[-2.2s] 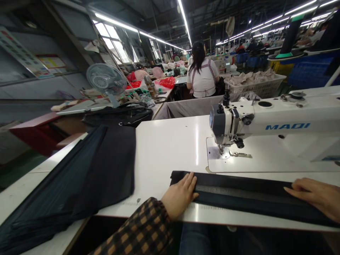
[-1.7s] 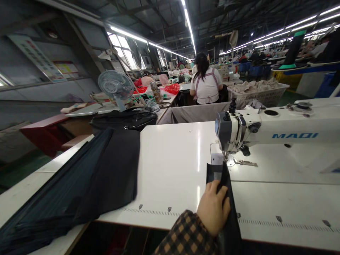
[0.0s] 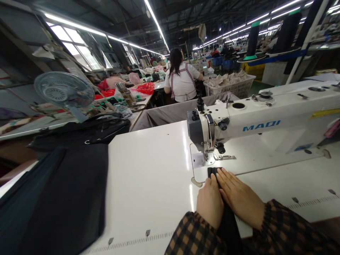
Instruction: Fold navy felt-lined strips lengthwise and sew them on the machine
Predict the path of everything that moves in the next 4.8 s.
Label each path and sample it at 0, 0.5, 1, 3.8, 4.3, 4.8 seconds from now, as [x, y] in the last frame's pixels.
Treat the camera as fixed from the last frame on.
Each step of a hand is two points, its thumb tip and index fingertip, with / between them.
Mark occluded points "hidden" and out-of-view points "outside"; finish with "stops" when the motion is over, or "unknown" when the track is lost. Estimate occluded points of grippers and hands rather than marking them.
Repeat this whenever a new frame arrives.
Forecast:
long navy felt-lined fabric strip: [229, 232] [231, 230] [225, 209] [228, 206] [222, 196] [216, 195]
right hand: [222, 190]/[216, 175] [226, 196]/[217, 179] [218, 181]/[208, 169] [253, 230]/[243, 224] [225, 202]/[215, 185] [224, 204]/[216, 185]

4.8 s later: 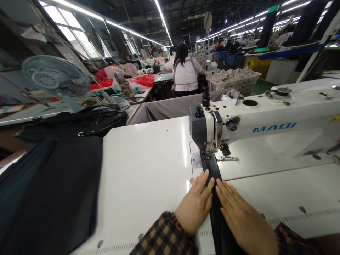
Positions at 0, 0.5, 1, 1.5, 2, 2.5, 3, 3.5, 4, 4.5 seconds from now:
long navy felt-lined fabric strip: [216, 200] [221, 206] [212, 164] [211, 164] [214, 170] [213, 170] [213, 169] [213, 166] [210, 158] [210, 161]
left hand: [208, 196]/[216, 181] [210, 196]/[215, 177] [214, 191]/[221, 175] [214, 191]/[214, 174] [209, 178]/[209, 168] [213, 189]/[213, 170] [213, 190]/[212, 171] [214, 192]/[217, 175] [211, 185]/[215, 170] [208, 194]/[215, 176]
right hand: [224, 210]/[216, 189] [224, 203]/[215, 183] [225, 202]/[213, 180] [222, 198]/[211, 182] [222, 213]/[213, 194] [228, 183]/[220, 173] [225, 193]/[216, 178] [230, 212]/[218, 198] [218, 182]/[212, 172] [225, 190]/[216, 183]

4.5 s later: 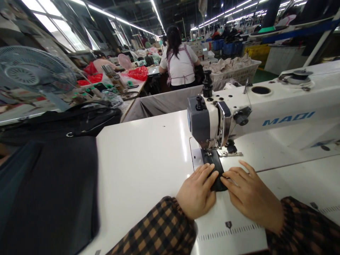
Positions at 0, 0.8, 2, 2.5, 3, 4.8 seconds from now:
long navy felt-lined fabric strip: [212, 158] [213, 159] [207, 152] [191, 122] [187, 125] [161, 228]
left hand: [212, 194]/[219, 174] [214, 192]/[220, 182] [205, 170]/[212, 165] [200, 167]/[210, 160] [188, 133]/[187, 130] [117, 177]/[127, 155]
right hand: [231, 190]/[221, 182] [227, 188]/[219, 184] [223, 168]/[215, 167] [224, 166]/[214, 166] [221, 172]/[212, 173] unknown

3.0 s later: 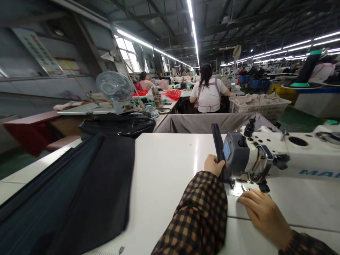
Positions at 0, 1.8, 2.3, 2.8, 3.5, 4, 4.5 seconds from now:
long navy felt-lined fabric strip: [219, 147] [201, 231] [199, 227] [192, 233] [183, 240] [194, 234] [196, 230]
left hand: [220, 155]/[218, 151] [180, 175]/[183, 161] [170, 138]/[166, 138] [177, 225]/[182, 188] [165, 222]/[166, 223] [179, 225]/[183, 215] [176, 208]/[181, 203]

